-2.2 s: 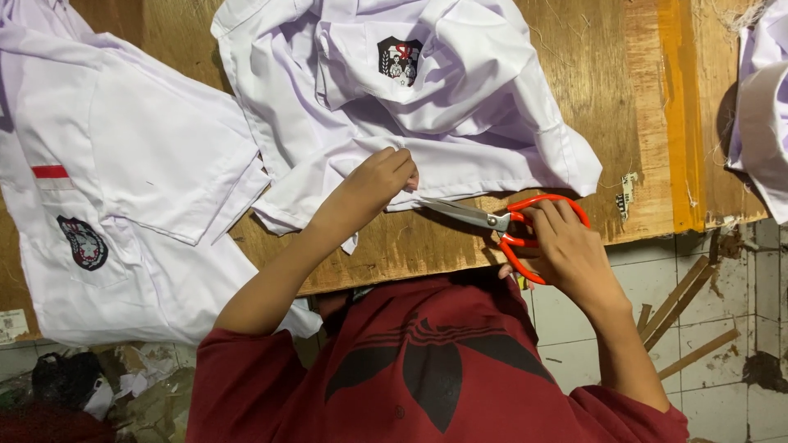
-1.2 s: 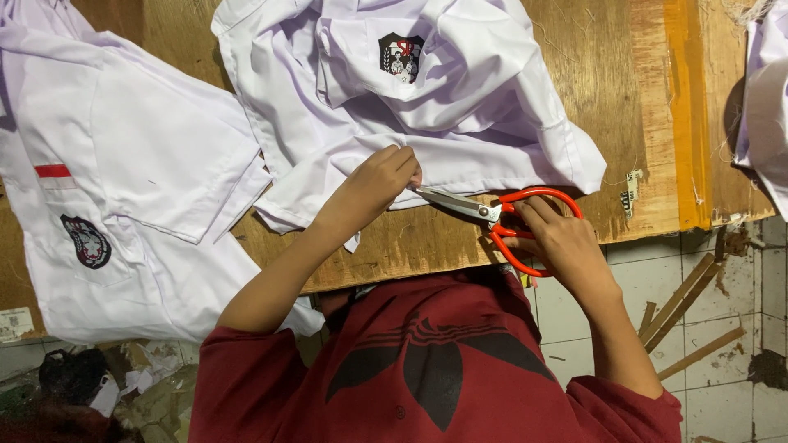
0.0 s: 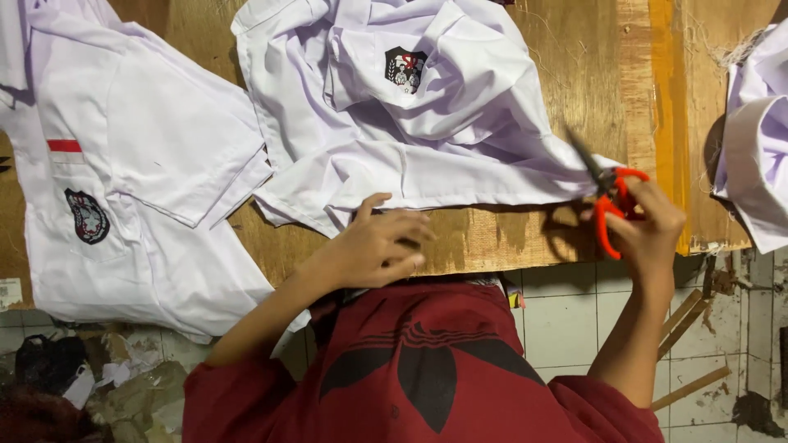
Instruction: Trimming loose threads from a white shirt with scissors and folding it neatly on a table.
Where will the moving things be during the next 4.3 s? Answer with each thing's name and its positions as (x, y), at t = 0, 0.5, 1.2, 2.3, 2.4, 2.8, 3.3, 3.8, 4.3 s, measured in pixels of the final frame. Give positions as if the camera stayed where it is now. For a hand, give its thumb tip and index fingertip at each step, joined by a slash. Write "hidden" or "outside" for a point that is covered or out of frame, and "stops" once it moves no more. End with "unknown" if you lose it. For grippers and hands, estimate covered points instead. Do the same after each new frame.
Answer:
red-handled scissors: (607, 185) (619, 115) (604, 115) stops
white shirt with crest and flag patch: (406, 113) (409, 116) (404, 119) (396, 136) (394, 138) (394, 133) (400, 126) (415, 117) (431, 127)
left hand: (423, 264)/(424, 261) (419, 267)/(427, 264) (304, 204)/(280, 202) (294, 204)/(293, 203) (288, 207)/(287, 205) (308, 198)/(310, 195) (302, 191)/(302, 188) (421, 246)/(435, 239) (444, 271)/(468, 258)
right hand: (594, 206)/(614, 177) (611, 140)/(628, 127) (391, 234)/(381, 195) (344, 270)/(332, 244) (336, 270)/(328, 243) (348, 249)/(341, 242) (394, 216)/(392, 215) (469, 222)/(464, 196) (454, 215)/(450, 187)

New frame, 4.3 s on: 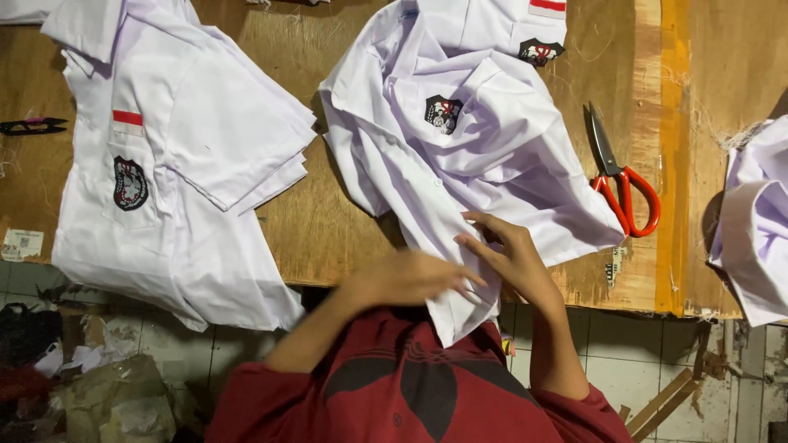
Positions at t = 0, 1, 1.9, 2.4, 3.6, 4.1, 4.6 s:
white shirt with crest and flag patch: (458, 160) (501, 233) (498, 170) (482, 164) (474, 177) (470, 177) (478, 188)
left hand: (453, 289)/(476, 281) (344, 230)/(350, 224) (302, 115)/(299, 111) (304, 143)/(295, 98) (327, 177)/(313, 156) (369, 258)/(389, 225) (347, 209)/(358, 215)
right hand: (466, 243)/(465, 217) (695, 237)/(687, 225) outside (695, 201)/(702, 184) (691, 232)/(677, 216) (638, 202)/(665, 183) (636, 201)/(649, 171)

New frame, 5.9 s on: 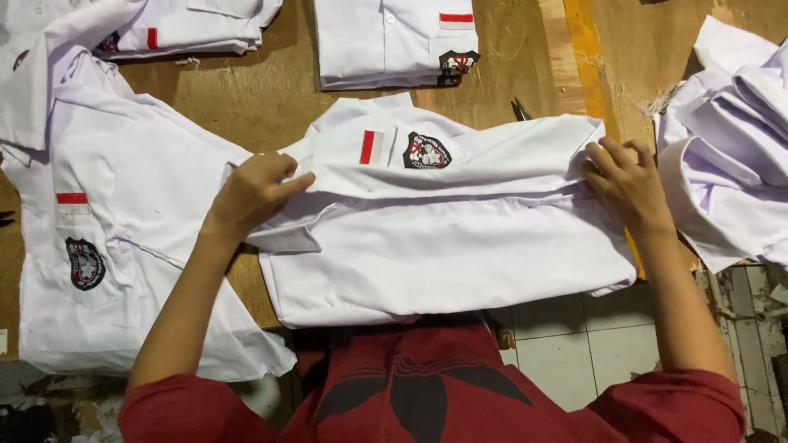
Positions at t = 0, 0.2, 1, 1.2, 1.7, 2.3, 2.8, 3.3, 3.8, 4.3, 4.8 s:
white shirt with crest and flag patch: (443, 209) (440, 209) (446, 189) (442, 193) (440, 195) (441, 199) (441, 197) (436, 194) (437, 191) (438, 187) (430, 195)
left hand: (288, 169)/(308, 179) (303, 219)/(327, 207) (340, 69)/(324, 78) (341, 89)/(329, 85) (314, 89)/(297, 86) (332, 103)/(342, 92) (381, 198)/(372, 188) (375, 198)/(387, 175) (376, 197)/(388, 172) (369, 210)/(384, 175) (324, 174)/(317, 174)
right hand: (591, 160)/(593, 174) (582, 198)/(621, 185) (585, 71)/(610, 72) (556, 104)/(594, 84) (618, 64)/(619, 84) (526, 102)/(526, 86) (395, 110)/(396, 102) (395, 102)/(396, 103) (395, 94)/(400, 95) (402, 85)/(403, 90) (466, 184)/(457, 177)

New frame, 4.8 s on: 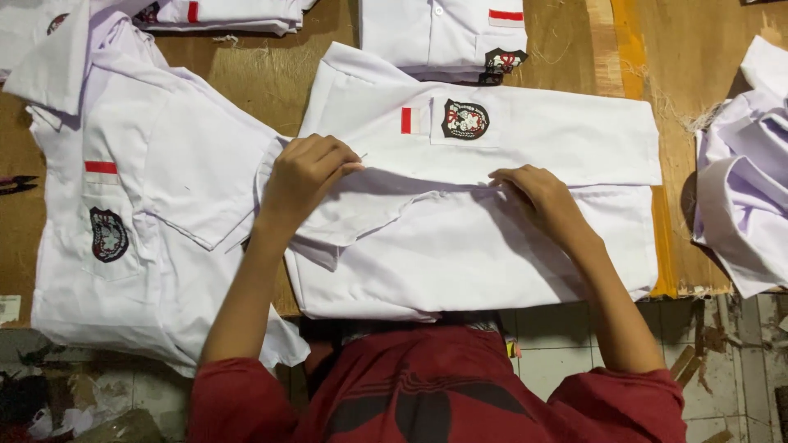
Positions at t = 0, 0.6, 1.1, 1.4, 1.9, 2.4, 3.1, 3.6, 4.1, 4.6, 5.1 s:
white shirt with crest and flag patch: (465, 194) (456, 202) (458, 209) (458, 205) (454, 206) (444, 200) (441, 199) (459, 198) (466, 205) (491, 195) (498, 193)
left hand: (361, 164)/(353, 163) (319, 183)/(312, 181) (353, 252)/(348, 229) (358, 204)/(336, 208) (354, 145)/(357, 173) (326, 161)/(322, 178) (312, 155)/(305, 170) (313, 137)/(313, 152) (340, 237)/(335, 217) (328, 198)/(339, 187) (382, 189)/(366, 190)
right hand: (502, 186)/(493, 178) (606, 179)/(610, 162) (622, 177)/(642, 164) (669, 164)/(671, 157) (648, 173)/(662, 166) (686, 195)/(670, 152) (688, 188)/(679, 135) (649, 145)/(656, 146) (650, 174)/(660, 179) (678, 151)/(699, 148) (420, 182)/(430, 166)

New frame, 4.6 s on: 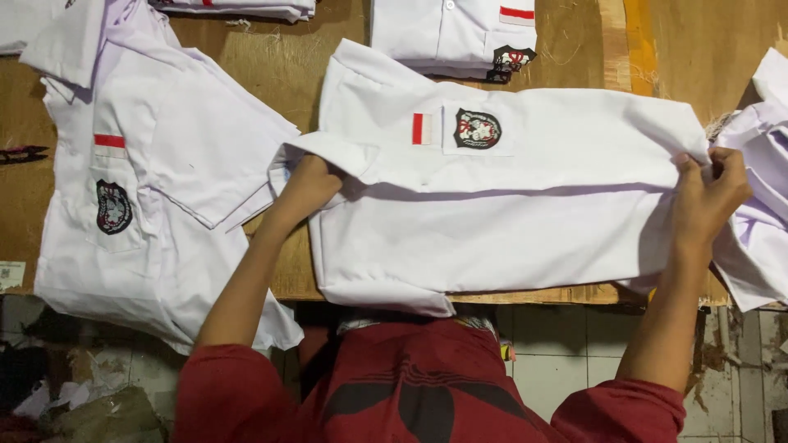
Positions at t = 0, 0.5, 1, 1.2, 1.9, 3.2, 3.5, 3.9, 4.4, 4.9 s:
left hand: (330, 183)/(342, 173) (384, 176)/(368, 178) (375, 174)/(374, 168) (378, 179)/(378, 172) (382, 162)/(383, 165) (386, 162)/(381, 161) (400, 198)/(378, 163) (383, 184)/(383, 159) (372, 143)/(377, 128) (368, 143)/(380, 139)
right hand: (683, 157)/(704, 155) (422, 172)/(432, 156) (388, 171)/(395, 172) (388, 173)/(392, 179) (391, 157)/(394, 163) (389, 162)/(397, 160) (386, 161)/(396, 160) (388, 156)/(401, 155) stops

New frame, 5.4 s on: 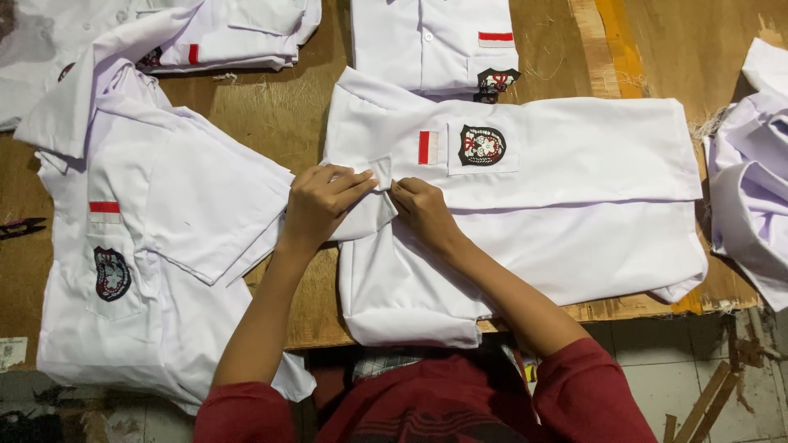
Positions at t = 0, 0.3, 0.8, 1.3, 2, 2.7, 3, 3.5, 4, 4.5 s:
left hand: (360, 188)/(375, 181) (364, 187)/(377, 181) (378, 201)/(374, 202) (384, 197)/(379, 180) (380, 185)/(372, 180) (389, 198)/(375, 209) (382, 195)/(374, 201) (381, 196)/(370, 200) (377, 198)/(367, 205) (373, 197)/(365, 203)
right hand: (391, 191)/(393, 201) (391, 192)/(394, 201) (389, 184)/(390, 188) (397, 183)/(394, 171) (388, 189)/(383, 180) (386, 192)/(390, 191) (389, 189)/(393, 189) (388, 189)/(393, 189) (386, 192)/(390, 195) (381, 194)/(388, 195)

